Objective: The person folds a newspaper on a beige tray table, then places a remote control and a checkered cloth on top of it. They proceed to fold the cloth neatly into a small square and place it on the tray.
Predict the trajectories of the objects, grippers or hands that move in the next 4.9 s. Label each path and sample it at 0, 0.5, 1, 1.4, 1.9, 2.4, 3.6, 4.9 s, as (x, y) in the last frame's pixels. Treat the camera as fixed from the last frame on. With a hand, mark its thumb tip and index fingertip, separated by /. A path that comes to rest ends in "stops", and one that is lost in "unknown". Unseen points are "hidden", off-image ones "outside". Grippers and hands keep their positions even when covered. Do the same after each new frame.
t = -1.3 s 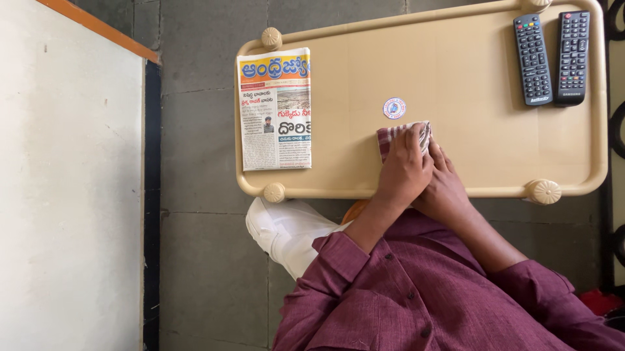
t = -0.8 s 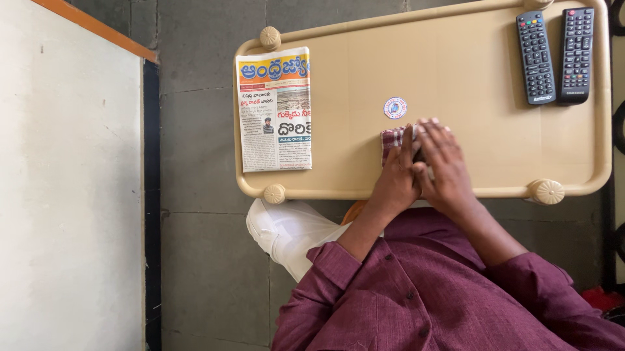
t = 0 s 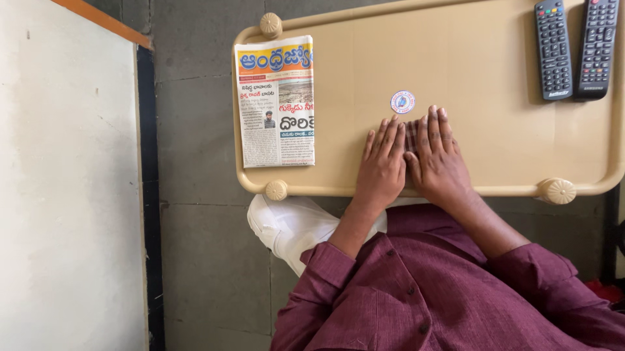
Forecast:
maroon and white checkered cloth: (410, 139) (410, 138) (435, 138) (442, 152) (430, 133) (521, 97) (542, 105) hidden
left hand: (401, 156)/(400, 125) (407, 154)/(389, 117) (419, 163)/(419, 150) (433, 188)/(429, 159) (421, 177)/(411, 135) (393, 152)/(376, 128) (386, 150)/(368, 124) (457, 187)/(457, 171)
right hand: (408, 155)/(423, 120) (420, 154)/(429, 120) (454, 142)/(455, 139) (447, 149)/(465, 124) (439, 132)/(462, 109) (528, 101)/(558, 80) (555, 110)/(551, 107) (498, 132)/(506, 127)

